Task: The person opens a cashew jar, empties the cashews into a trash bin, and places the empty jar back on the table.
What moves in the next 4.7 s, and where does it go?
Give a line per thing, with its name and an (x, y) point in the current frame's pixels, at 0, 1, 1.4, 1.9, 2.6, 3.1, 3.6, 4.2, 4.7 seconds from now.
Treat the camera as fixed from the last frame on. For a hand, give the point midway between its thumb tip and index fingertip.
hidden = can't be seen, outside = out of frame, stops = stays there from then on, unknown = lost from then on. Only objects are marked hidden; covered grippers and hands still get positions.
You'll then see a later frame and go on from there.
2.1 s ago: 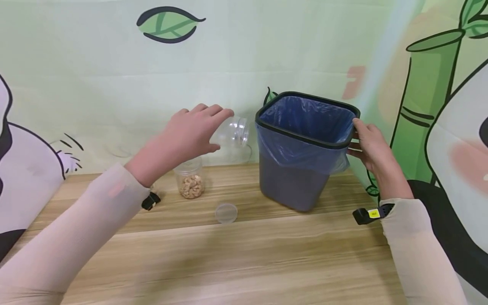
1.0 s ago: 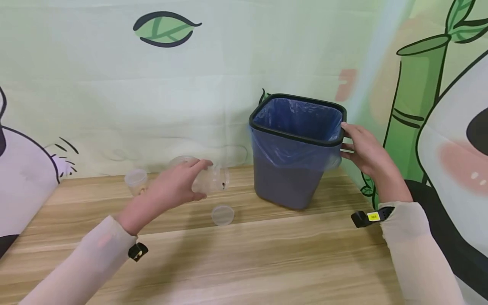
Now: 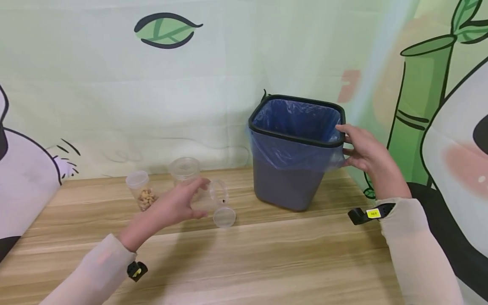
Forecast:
narrow clear plastic jar: (209, 196) (207, 196) (199, 198) (194, 205) (197, 208) (203, 207) (207, 202) (212, 196) (213, 194)
small translucent lid: (224, 217) (224, 217) (224, 217) (224, 217) (224, 217) (228, 216) (231, 214) (235, 205) (235, 203)
left hand: (209, 194) (207, 195) (205, 198) (202, 200) (204, 203) (210, 202) (211, 199) (216, 194) (212, 194)
right hand: (328, 126) (328, 122) (332, 118) (337, 113) (280, 148) (255, 188) (242, 223) stops

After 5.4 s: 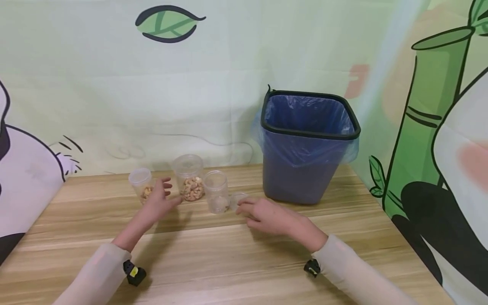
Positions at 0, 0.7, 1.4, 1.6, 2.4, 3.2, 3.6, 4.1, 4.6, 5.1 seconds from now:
wide clear cashew jar: (189, 178) (190, 177) (183, 182) (180, 187) (199, 215) (222, 223) (224, 225) (224, 225) (222, 223) (221, 220)
large clear jar lid: (188, 164) (188, 165) (181, 169) (178, 173) (197, 201) (222, 211) (224, 211) (224, 212) (222, 210) (221, 208)
left hand: (181, 184) (191, 172) (187, 174) (185, 178) (204, 205) (227, 213) stops
right hand: (239, 210) (233, 206) (231, 205) (231, 205) (232, 199) (225, 200) (215, 209) (214, 212) (224, 205) (234, 197)

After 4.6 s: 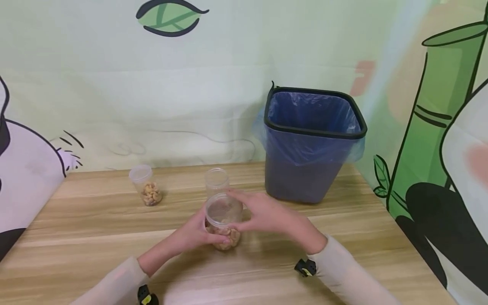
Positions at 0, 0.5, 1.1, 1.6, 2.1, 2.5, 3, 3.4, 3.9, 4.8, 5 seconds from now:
wide clear cashew jar: (224, 223) (223, 221) (224, 223) (225, 222) (221, 222) (224, 222) (221, 221) (215, 221) (211, 221) stops
large clear jar lid: (224, 209) (223, 207) (224, 208) (226, 208) (224, 208) (225, 208) (238, 191) (242, 192) (250, 199) (250, 224) (250, 223)
left hand: (226, 211) (227, 211) (229, 211) (227, 209) (227, 208) (228, 209) (224, 213) (218, 214) (214, 213) stops
right hand: (226, 204) (236, 196) (211, 208) (217, 207) (214, 199) (214, 202) (228, 185) (233, 186) (241, 198) (253, 222) (252, 220)

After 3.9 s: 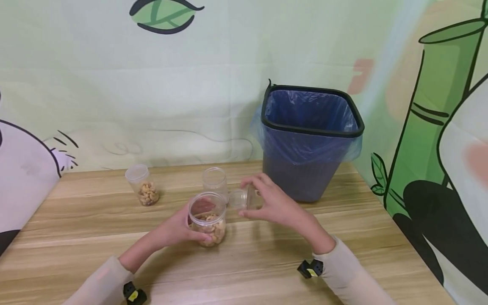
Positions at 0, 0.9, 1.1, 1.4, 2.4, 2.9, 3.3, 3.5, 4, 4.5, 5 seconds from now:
wide clear cashew jar: (208, 220) (208, 221) (208, 220) (208, 219) (208, 207) stops
large clear jar lid: (248, 198) (247, 224) (248, 222) (247, 219) (245, 215) stops
left hand: (211, 213) (211, 213) (211, 213) (211, 211) (211, 201) stops
right hand: (238, 198) (250, 221) (250, 219) (248, 216) (248, 198) (296, 149) (333, 140) (340, 132) (354, 125) (356, 123) (358, 122)

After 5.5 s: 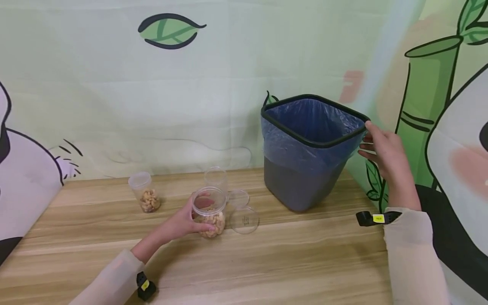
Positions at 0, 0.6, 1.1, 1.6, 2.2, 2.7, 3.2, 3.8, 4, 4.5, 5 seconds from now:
wide clear cashew jar: (209, 213) (209, 213) (218, 209) (229, 170) (244, 114) (260, 93) (266, 96) (282, 98) stops
left hand: (211, 205) (212, 205) (224, 201) (232, 166) (245, 120) (257, 100) (264, 100) (278, 100) stops

